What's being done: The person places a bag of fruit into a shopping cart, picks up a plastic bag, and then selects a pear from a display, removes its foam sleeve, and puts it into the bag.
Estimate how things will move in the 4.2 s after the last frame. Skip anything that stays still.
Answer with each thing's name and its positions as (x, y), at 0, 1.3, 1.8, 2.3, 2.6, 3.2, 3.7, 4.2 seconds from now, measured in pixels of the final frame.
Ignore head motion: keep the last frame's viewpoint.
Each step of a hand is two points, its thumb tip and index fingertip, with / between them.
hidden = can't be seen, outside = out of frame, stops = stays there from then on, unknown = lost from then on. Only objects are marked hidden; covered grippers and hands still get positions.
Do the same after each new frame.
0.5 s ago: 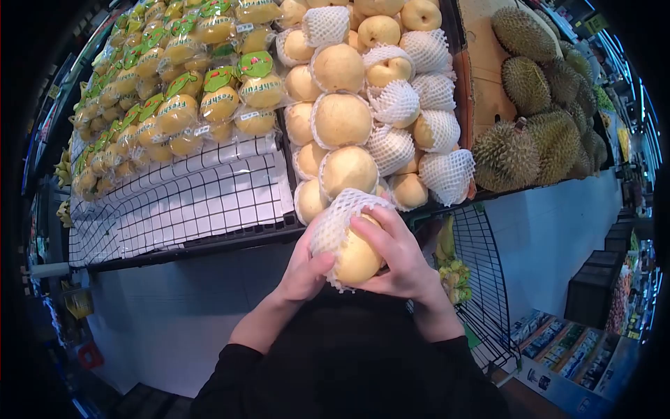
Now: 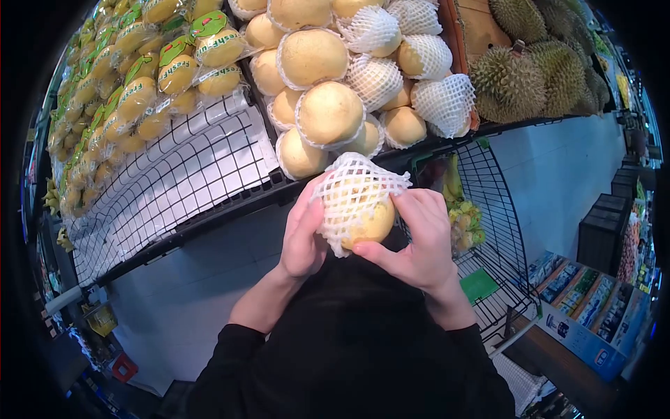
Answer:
yellow pear: (361, 213) (445, 213) (435, 205) (418, 209) (419, 224) (418, 225) (420, 223) (444, 224)
white foam net sleeve: (351, 197) (409, 193) (395, 206) (405, 180) (405, 176) (408, 184) (402, 236) (423, 216)
left hand: (318, 204)/(338, 167) (409, 207)/(405, 166) (390, 209)/(396, 174) (422, 242)/(389, 163) (411, 263)/(386, 172) (407, 271)/(400, 186) (415, 219)/(406, 204) (438, 229)/(431, 205)
right hand: (359, 247)/(395, 189) (478, 187)/(426, 189) (447, 239)/(457, 175) (404, 244)/(442, 191) (411, 262)/(443, 192) (415, 260)/(435, 192) (442, 214)/(419, 209) (471, 215)/(440, 208)

